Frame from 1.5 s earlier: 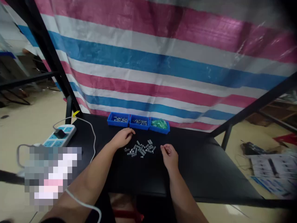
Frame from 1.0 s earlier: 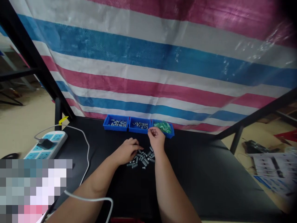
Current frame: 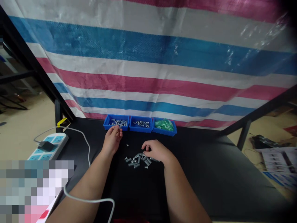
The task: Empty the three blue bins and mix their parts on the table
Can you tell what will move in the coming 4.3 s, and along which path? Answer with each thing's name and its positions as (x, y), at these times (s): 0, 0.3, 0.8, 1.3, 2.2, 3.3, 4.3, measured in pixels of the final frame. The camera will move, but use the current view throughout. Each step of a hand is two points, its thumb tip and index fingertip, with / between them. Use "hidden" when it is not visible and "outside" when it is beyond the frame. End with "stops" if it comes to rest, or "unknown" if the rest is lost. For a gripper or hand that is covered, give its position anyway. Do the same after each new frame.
left hand: (120, 125)/(118, 127) (115, 124)/(115, 125) (123, 130)/(123, 127) (125, 147)/(131, 144) (136, 146)/(137, 145) (126, 133)/(127, 129) (131, 140)/(130, 140)
right hand: (146, 152)/(142, 150) (147, 150)/(143, 150) (146, 143)/(144, 143) (144, 135)/(144, 133) (146, 137)/(145, 136) (136, 153)/(133, 153) (142, 132)/(143, 127)

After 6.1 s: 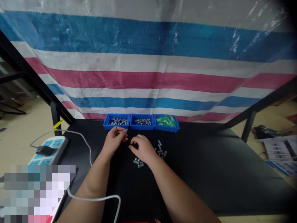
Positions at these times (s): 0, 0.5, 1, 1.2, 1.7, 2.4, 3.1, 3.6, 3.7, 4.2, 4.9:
pile of small metal parts: (148, 157) (148, 157) (148, 157) (148, 157) (148, 157) (148, 157) (148, 157) (148, 157) (152, 160) (142, 164) (135, 152)
small silver metal sleeve: (125, 130) (117, 124) hidden hidden hidden hidden hidden hidden hidden hidden hidden
small silver metal sleeve: hidden hidden hidden hidden hidden (135, 139) (115, 125) hidden hidden hidden hidden
left hand: (128, 130)/(124, 130) (119, 125)/(117, 122) (119, 124)/(119, 121) (120, 124)/(119, 121) (127, 131)/(128, 126) (136, 141)/(137, 139) (118, 126)/(118, 124) (118, 126)/(119, 124) (121, 143)/(122, 138) (135, 188)/(122, 160) (139, 164)/(130, 140)
right hand: (131, 145)/(132, 145) (134, 147)/(132, 144) (140, 133)/(143, 133) (143, 123)/(146, 120) (139, 152)/(136, 149) (138, 141)/(137, 140) (134, 143)/(131, 144) (148, 139)/(152, 127) (152, 158)/(159, 137) (137, 168)/(150, 137) (131, 155)/(134, 136)

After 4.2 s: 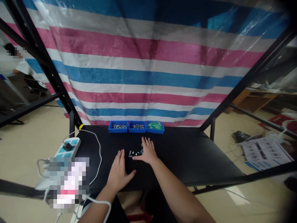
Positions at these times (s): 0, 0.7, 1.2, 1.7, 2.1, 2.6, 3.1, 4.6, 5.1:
pile of small metal parts: (138, 153) (132, 146) (133, 142) (133, 142) (134, 139) stops
left hand: (133, 170)/(124, 150) (135, 156)/(129, 140) (137, 151)/(132, 136) (131, 143)/(132, 138) (130, 140)/(133, 134) (129, 139)/(131, 136) (129, 139)/(131, 136) (123, 134)/(125, 133) (123, 135)/(126, 134)
right hand: (134, 158)/(143, 137) (129, 150)/(132, 136) (131, 145)/(130, 138) (135, 140)/(131, 139) (132, 139)/(131, 138) (134, 127)/(134, 125) (134, 124)/(135, 116) (134, 126)/(133, 124) (137, 126)/(137, 124)

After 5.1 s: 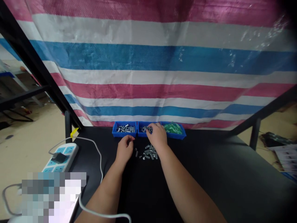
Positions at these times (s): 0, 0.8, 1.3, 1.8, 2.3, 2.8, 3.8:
right hand: (149, 130)/(149, 127) (139, 151)/(138, 149) (139, 148)/(137, 147) (137, 131)/(135, 130) (149, 131)/(149, 127) (150, 147)/(145, 146) (142, 152)/(138, 150)

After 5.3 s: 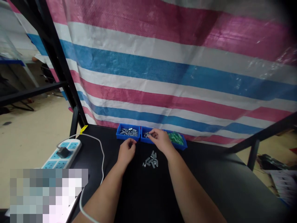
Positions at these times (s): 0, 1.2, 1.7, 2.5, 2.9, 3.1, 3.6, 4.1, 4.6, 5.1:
right hand: (150, 136)/(150, 135) (147, 165)/(142, 161) (145, 168)/(142, 167) (142, 131)/(143, 129) (149, 145)/(146, 145) (153, 158)/(148, 157) (147, 162)/(145, 160) (151, 138)/(151, 136) (141, 135)/(142, 133) (151, 156)/(153, 151)

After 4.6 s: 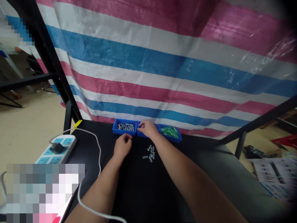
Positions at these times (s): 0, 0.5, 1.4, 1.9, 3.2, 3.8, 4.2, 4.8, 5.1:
right hand: (138, 129)/(139, 127) (147, 149)/(149, 144) (149, 148)/(145, 148) (150, 150)/(144, 148) (142, 145)/(140, 144) (146, 157)/(144, 159) (146, 142)/(144, 142) (144, 127)/(144, 125) (155, 134)/(154, 132)

